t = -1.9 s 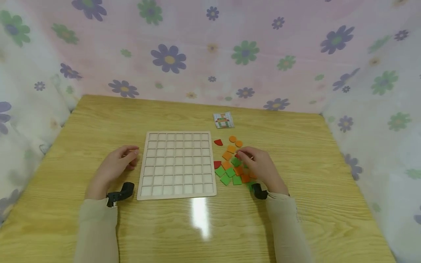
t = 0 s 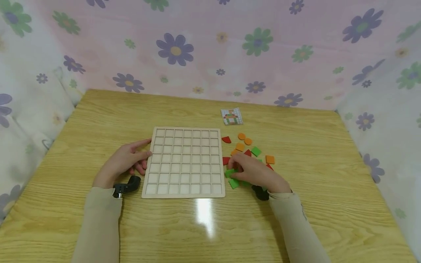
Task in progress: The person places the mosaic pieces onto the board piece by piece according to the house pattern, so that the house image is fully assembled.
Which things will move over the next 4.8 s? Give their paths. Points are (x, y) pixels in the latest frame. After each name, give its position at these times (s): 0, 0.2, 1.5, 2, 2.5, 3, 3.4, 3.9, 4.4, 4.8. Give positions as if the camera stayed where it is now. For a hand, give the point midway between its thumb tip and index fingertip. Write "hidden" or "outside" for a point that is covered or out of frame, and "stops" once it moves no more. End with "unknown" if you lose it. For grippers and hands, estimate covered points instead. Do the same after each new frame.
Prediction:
green square tile: (230, 173) (228, 170) (194, 160) (174, 175) (164, 182) (163, 185) (161, 187) stops
right hand: (234, 173) (235, 171) (197, 160) (175, 174) (165, 181) (164, 186) stops

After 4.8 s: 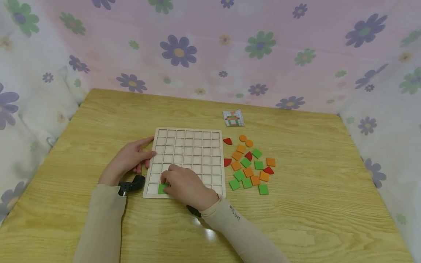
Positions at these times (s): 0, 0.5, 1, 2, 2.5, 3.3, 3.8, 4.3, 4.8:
green square tile: (239, 175) (239, 175) (239, 175) (239, 175) (239, 175) (238, 174) (239, 166) (229, 160) (214, 161)
right hand: (166, 189) (171, 187) (189, 183) (233, 175) (241, 177) (241, 176) (239, 168) (228, 161) (215, 162)

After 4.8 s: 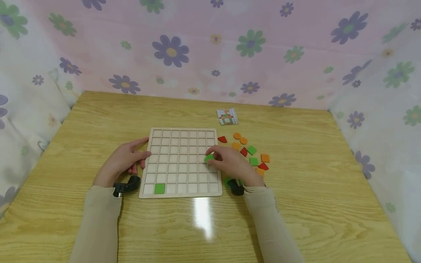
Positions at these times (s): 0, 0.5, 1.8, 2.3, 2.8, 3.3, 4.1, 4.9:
green square tile: (209, 159) (193, 168) (170, 177) (163, 176) stops
right hand: (210, 160) (193, 167) (171, 176) (163, 175) (162, 177) (162, 176) (171, 172) (204, 162)

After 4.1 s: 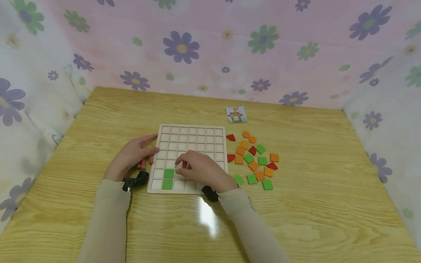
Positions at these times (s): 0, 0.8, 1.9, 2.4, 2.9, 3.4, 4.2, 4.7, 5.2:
green square tile: (261, 149) (261, 149) hidden (260, 148) (260, 149) (260, 149) (242, 148) (229, 150) (215, 157)
right hand: (179, 169) (212, 160) (258, 145) (263, 148) (264, 150) (265, 149) (245, 147) (231, 150) (219, 156)

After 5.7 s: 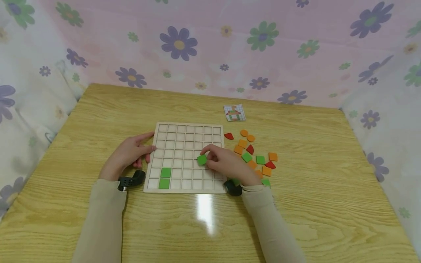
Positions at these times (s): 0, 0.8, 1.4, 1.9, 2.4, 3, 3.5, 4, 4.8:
green square tile: (202, 159) (183, 161) (173, 161) (170, 162) stops
right hand: (207, 160) (187, 161) (178, 162) (176, 163) (173, 163) (172, 163) (191, 162) (217, 157) (240, 144)

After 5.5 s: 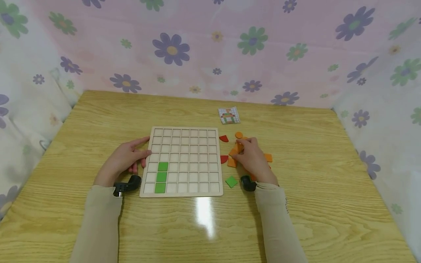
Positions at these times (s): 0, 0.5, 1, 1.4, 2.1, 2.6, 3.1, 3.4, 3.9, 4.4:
orange square tile: (237, 147) (237, 149) (230, 153) (220, 156) (201, 164) (190, 172) (181, 178) (178, 182) (174, 185) (171, 186)
right hand: (238, 148) (240, 149) (234, 148) (222, 153) (203, 164) (193, 174) (186, 179) (182, 183) (179, 187) (177, 187)

